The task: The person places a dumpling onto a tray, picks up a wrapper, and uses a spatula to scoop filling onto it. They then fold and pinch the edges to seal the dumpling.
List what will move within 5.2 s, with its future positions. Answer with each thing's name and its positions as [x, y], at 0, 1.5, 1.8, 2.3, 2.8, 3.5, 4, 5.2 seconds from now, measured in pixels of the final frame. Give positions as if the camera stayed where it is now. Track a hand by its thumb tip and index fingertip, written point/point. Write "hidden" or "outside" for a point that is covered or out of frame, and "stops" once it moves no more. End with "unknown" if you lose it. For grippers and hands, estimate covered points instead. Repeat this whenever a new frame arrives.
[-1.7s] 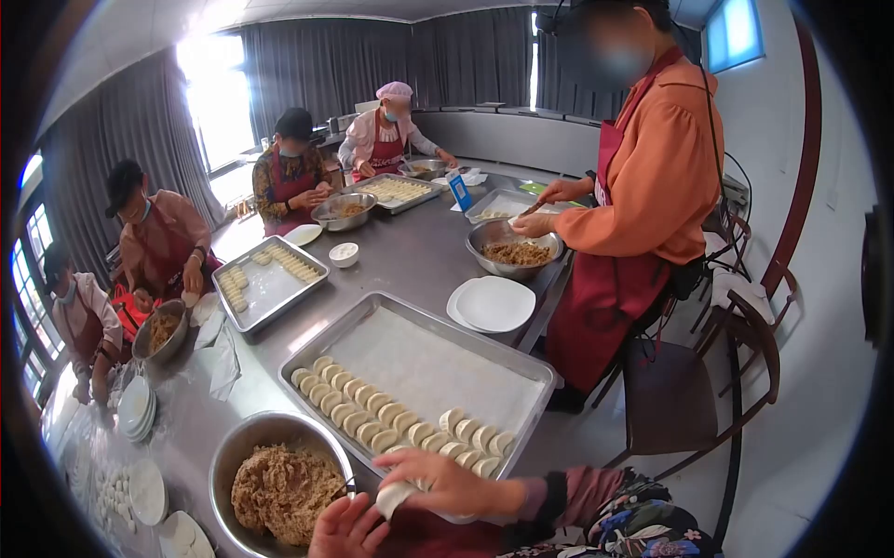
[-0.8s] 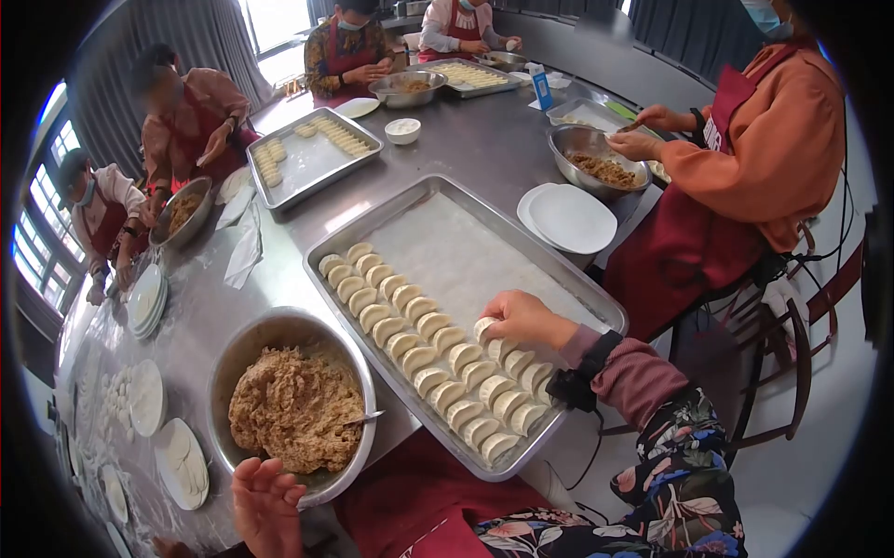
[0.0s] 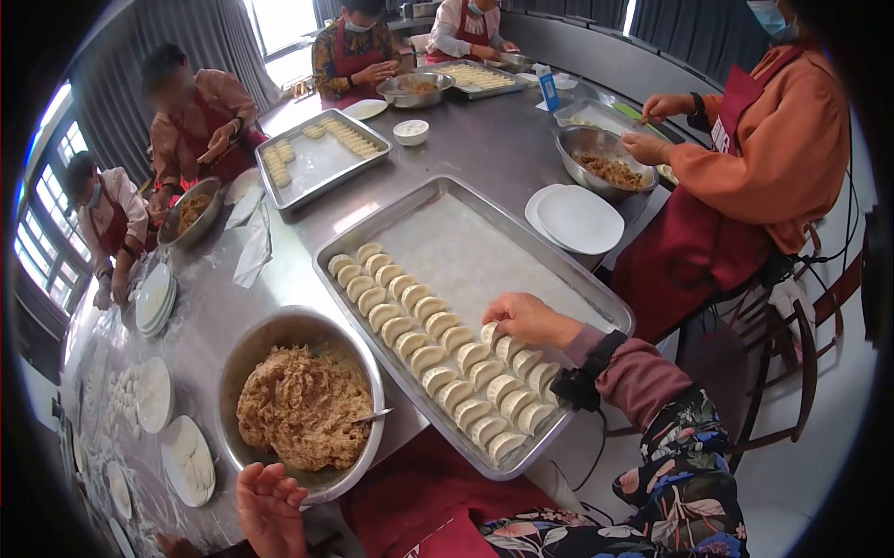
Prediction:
left hand: [235, 487]/[252, 463] [224, 503]/[235, 480] [225, 505]/[237, 482] [231, 504]/[243, 482] [231, 504]/[243, 482] [227, 505]/[238, 484] [229, 505]/[239, 485] [171, 509]/[173, 501]
right hand: [496, 331]/[488, 325] [506, 358]/[514, 335] [502, 355]/[514, 338] [506, 344]/[515, 340] [519, 334]/[522, 333] [522, 339]/[529, 337] [522, 339]/[518, 334] [516, 322]/[513, 317]

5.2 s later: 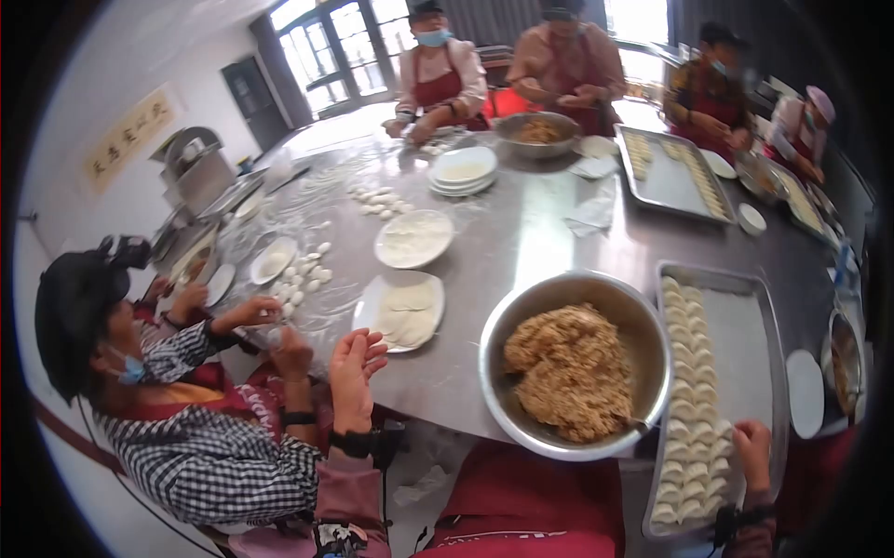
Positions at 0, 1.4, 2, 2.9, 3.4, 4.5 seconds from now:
round dumpling wrapper: hidden [425, 300] [385, 298] [405, 333] [443, 360] [538, 378]
flat metal spatula: [638, 425] [638, 425] [638, 425] [619, 430] hidden [627, 388]
left hand: [359, 336]/[365, 331] [413, 290]/[418, 284] [364, 297]/[364, 290] [400, 327]/[407, 316] [436, 363]/[438, 343] [499, 369]/[532, 360]
right hand: [738, 434]/[739, 429] [676, 466]/[680, 448] [662, 453]/[664, 439] [625, 429]/[625, 415] [672, 388]/[671, 380] [676, 397]/[663, 389]

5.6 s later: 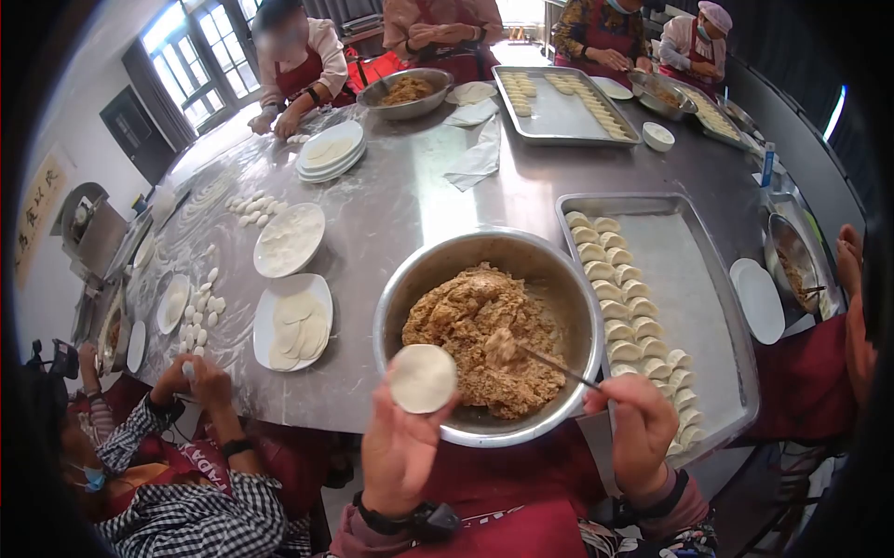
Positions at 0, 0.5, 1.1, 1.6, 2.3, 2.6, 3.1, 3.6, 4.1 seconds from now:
round dumpling wrapper: [422, 378] [383, 390] [386, 396] [383, 395] [453, 387] [455, 390] [389, 382] [396, 393] [394, 397]
flat metal spatula: [556, 365] [572, 365] [568, 370] [561, 351] [490, 420] [519, 408] [582, 355] [558, 366] [568, 367]
left hand: [369, 389]/[408, 356] [332, 401]/[368, 371] [339, 404]/[370, 378] [338, 402]/[365, 375] [387, 386]/[449, 360] [392, 389]/[445, 363] [336, 389]/[377, 361] [345, 400]/[379, 372] [345, 403]/[377, 376]
right hand: [609, 406]/[598, 392] [592, 372]/[590, 365] [598, 366]/[590, 360] [609, 344]/[594, 338] [532, 476]/[511, 462] [586, 414]/[572, 405] [625, 358]/[612, 349] [582, 376]/[574, 365] [593, 372]/[585, 362]

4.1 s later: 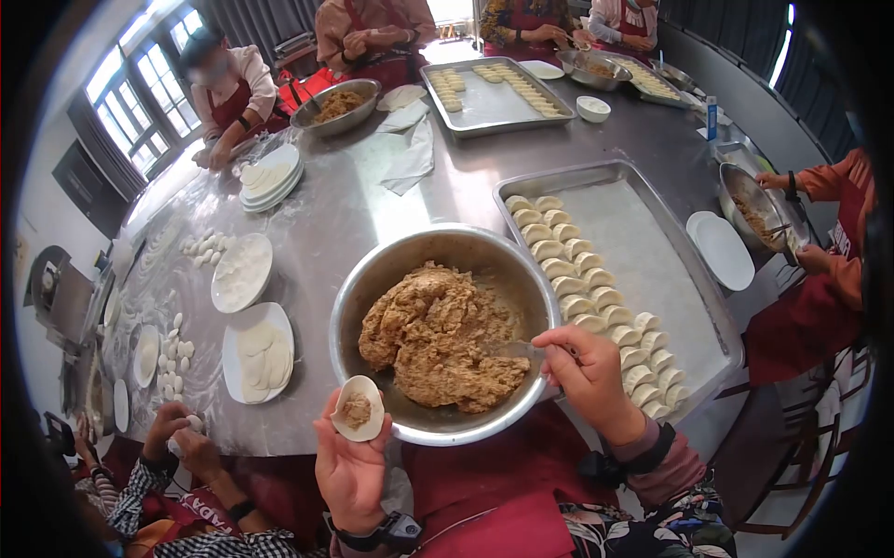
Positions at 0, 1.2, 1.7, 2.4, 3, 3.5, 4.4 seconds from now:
round dumpling wrapper: [358, 409] [391, 415] [417, 410] [414, 415] [374, 421] [447, 437] [457, 436]
flat metal spatula: [522, 350] [522, 376] [493, 394] [482, 419] [544, 359] stops
left hand: [311, 422]/[337, 391] [340, 427]/[369, 392] [362, 421]/[398, 383] [358, 425]/[400, 386] [319, 434]/[360, 397] [391, 433]/[438, 405] [457, 453]/[452, 415]
right hand: [550, 351]/[540, 343] [555, 383]/[544, 373] [567, 418]/[553, 403] [552, 435]/[536, 426] [588, 371]/[578, 365] [540, 419]/[536, 398] [498, 427]/[502, 416]

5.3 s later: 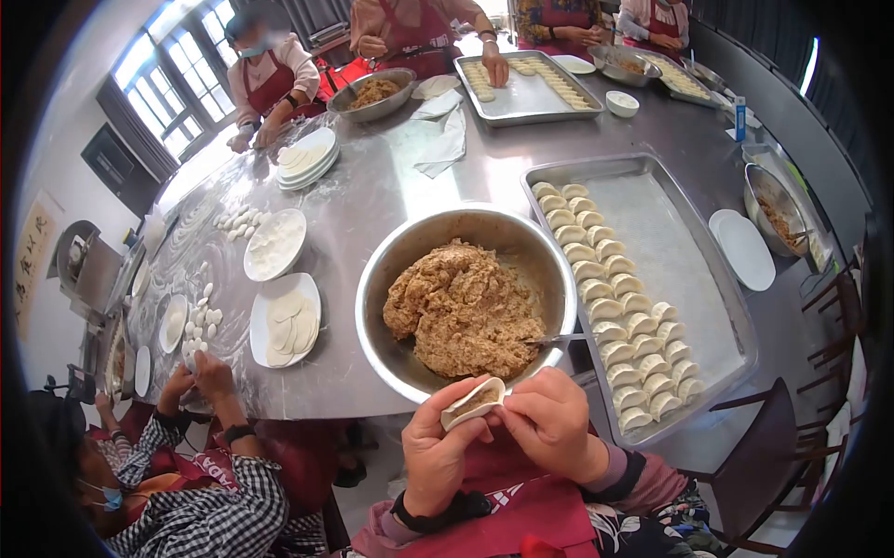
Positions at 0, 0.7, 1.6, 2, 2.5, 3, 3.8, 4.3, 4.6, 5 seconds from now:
round dumpling wrapper: [474, 402] [474, 409] [483, 409] [487, 410] [483, 403] [490, 412] [488, 409] [489, 408] [486, 408] [459, 406]
left hand: [479, 421]/[468, 380] [480, 424]/[478, 391] [490, 419]/[484, 381] [492, 424]/[494, 394] [479, 413]/[472, 377] [495, 423]/[493, 387] [492, 419]/[491, 380] [482, 410]/[479, 376] [490, 414]/[488, 380] [457, 412]/[451, 377]
right hand: [501, 409]/[508, 400] [502, 404]/[506, 392] [507, 409]/[510, 398] [501, 414]/[511, 404] [502, 412]/[509, 400] [501, 410]/[508, 398] [499, 411]/[503, 399] [497, 412]/[502, 403] [493, 410]/[499, 401] [560, 376]/[570, 349]

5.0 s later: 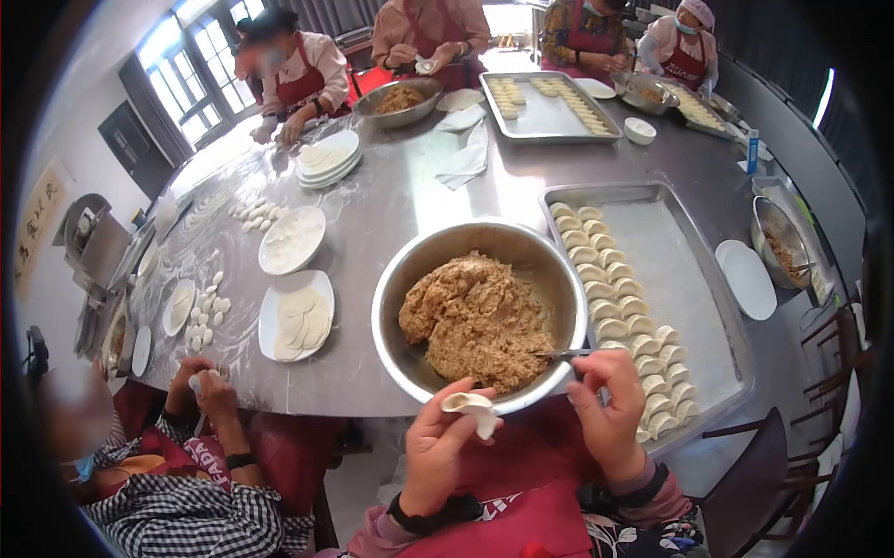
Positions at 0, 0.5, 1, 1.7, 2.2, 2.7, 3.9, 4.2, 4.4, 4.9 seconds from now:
round dumpling wrapper: [472, 410] [450, 413] [452, 404] [459, 395] [459, 398] [467, 404] [456, 409] [457, 412] [474, 419] [477, 426]
flat metal spatula: [570, 353] [572, 341] [573, 329] [555, 403] [540, 409] [545, 404] [539, 381] [561, 366] [562, 371] [566, 384]
left hand: [470, 416]/[466, 381] [452, 419]/[442, 381] [450, 410]/[444, 376] [460, 401]/[455, 371] [456, 402]/[455, 375] [465, 408]/[465, 381] [446, 404]/[453, 381] [448, 414]/[451, 382] [460, 422]/[464, 390] [474, 429]/[480, 398]
right hand: [571, 386]/[583, 360] [538, 382]/[539, 371] [616, 333]/[608, 326] [632, 391]/[617, 384] [599, 402]/[593, 395] [597, 401]/[594, 395] [557, 374]/[555, 372] [565, 366]/[566, 353] [519, 423]/[530, 393] [486, 435]/[495, 421]

